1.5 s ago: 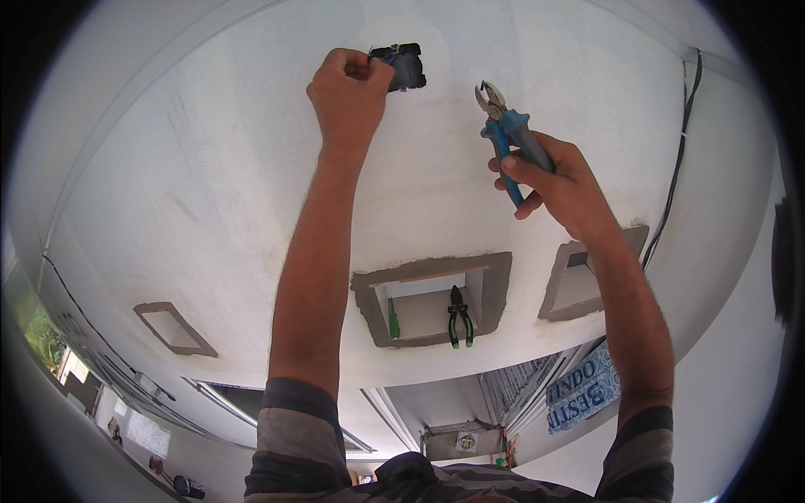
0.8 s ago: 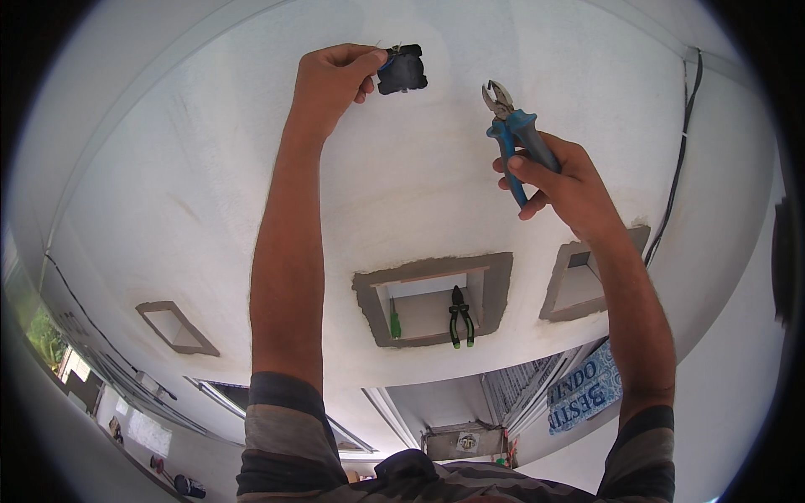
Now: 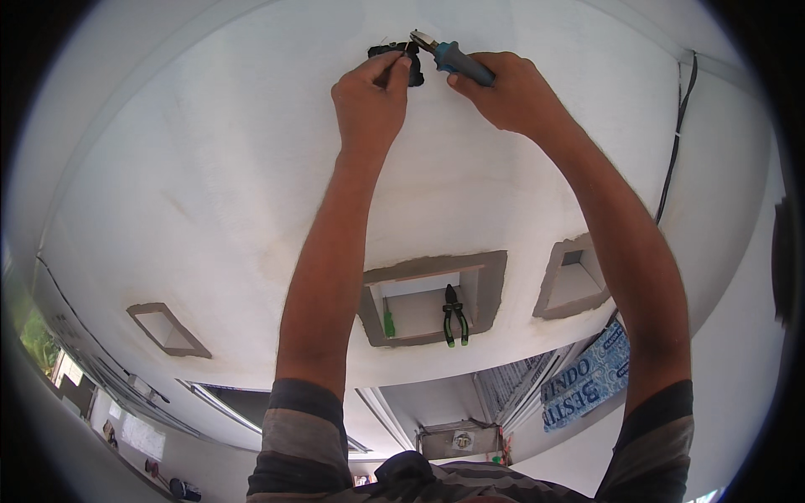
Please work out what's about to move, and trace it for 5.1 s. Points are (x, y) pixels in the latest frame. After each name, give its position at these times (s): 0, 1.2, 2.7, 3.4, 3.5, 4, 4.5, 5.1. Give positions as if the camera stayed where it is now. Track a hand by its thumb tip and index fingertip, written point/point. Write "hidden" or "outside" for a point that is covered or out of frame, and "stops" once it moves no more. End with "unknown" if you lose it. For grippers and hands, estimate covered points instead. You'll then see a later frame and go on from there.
blue and grey cutting pliers: (452, 58) (452, 62) (456, 85) (439, 73) (438, 71) (439, 71) (445, 49) (493, 339)
left hand: (407, 60)/(400, 57) (427, 60)/(407, 62) (397, 66)/(385, 61) stops
right hand: (456, 80)/(468, 86) (466, 78)/(469, 76) (452, 108)/(468, 118) (446, 93)/(460, 104) (443, 92)/(456, 102) (442, 91)/(462, 102) (439, 76)/(454, 94) (492, 361)/(489, 362)

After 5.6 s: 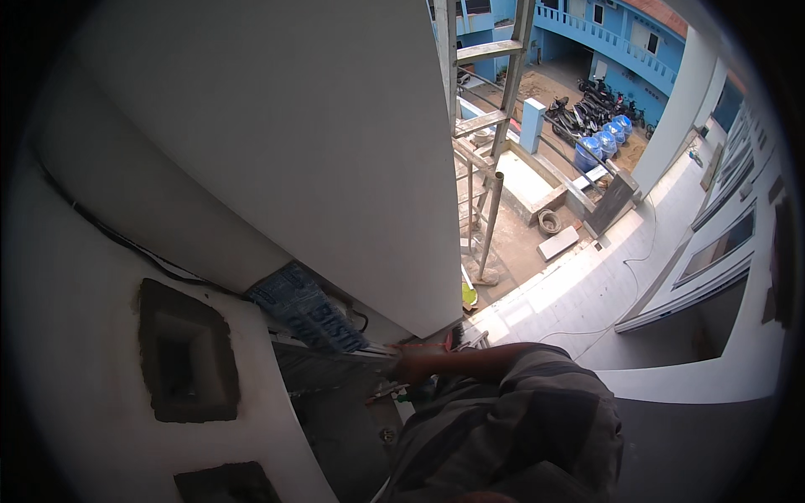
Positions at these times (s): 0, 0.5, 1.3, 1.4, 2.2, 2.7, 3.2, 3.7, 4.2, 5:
blue and grey cutting pliers: (351, 420) (400, 369) (390, 400) (391, 399) (384, 404) (380, 410) (374, 413) (369, 418) (374, 419) (367, 424)
right hand: (399, 387)/(390, 380) (420, 373)/(412, 364) (409, 378)/(411, 378) (411, 378)/(413, 378) (404, 383)/(403, 378) (404, 389)/(400, 383) (398, 394)/(382, 388) (397, 399)/(390, 392) (398, 399)/(394, 393) (401, 408)/(405, 400)

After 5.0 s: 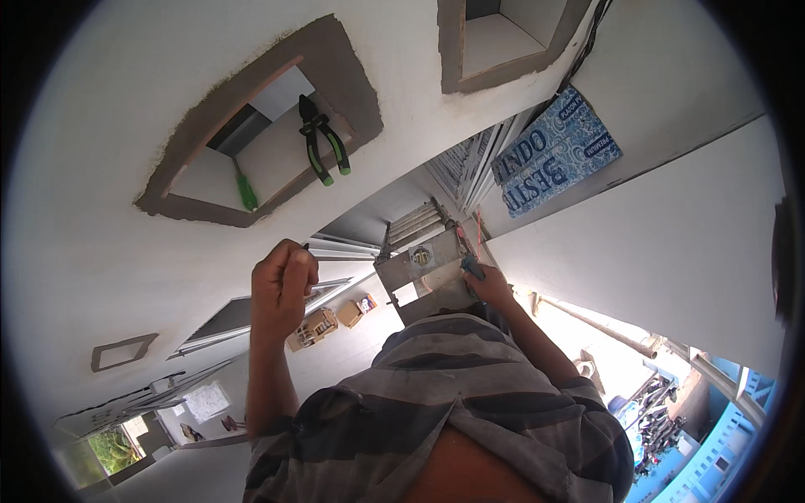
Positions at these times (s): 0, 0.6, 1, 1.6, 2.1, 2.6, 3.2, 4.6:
blue and grey cutting pliers: (472, 265) (456, 270) (450, 265) (448, 274) (446, 281) stops
electrical socket with metal frame: (421, 257) (421, 257) (421, 257) (421, 257) (436, 263) (497, 99) (474, 6) hidden
left hand: (299, 253)/(306, 276) (352, 324)/(344, 329) (351, 335)/(346, 339) (357, 322)/(353, 324) (354, 279)/(352, 276) unknown
right hand: (465, 275)/(471, 276) (441, 284)/(457, 278) (437, 282)/(449, 276) (422, 261)/(427, 259) (440, 258)/(443, 257) (498, 115)/(496, 87) (498, 40)/(493, 7) unknown

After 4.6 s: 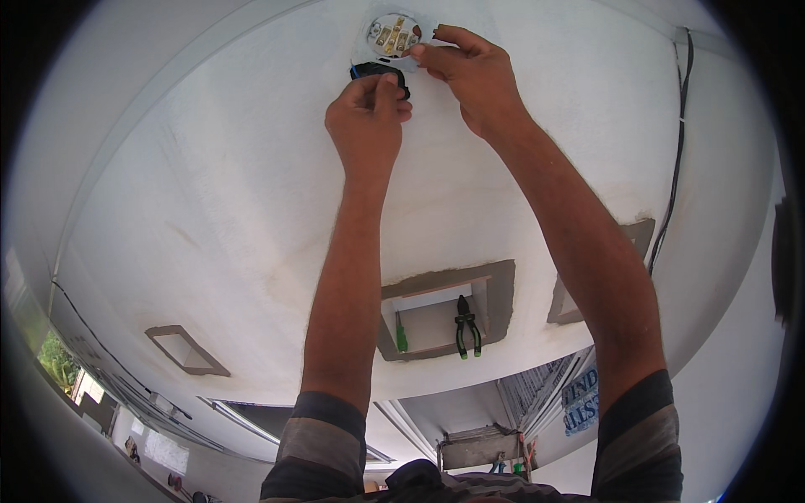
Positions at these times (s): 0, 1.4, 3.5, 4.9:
electrical socket with metal frame: (394, 36) (385, 47) (371, 64) (373, 62)
left hand: (391, 76)/(394, 82) (367, 80)/(376, 82) (379, 105)/(362, 28) (391, 93)/(356, 28)
right hand: (415, 50)/(431, 37) (402, 58)/(417, 42) (394, 70)/(403, 51) (402, 65)/(408, 49)

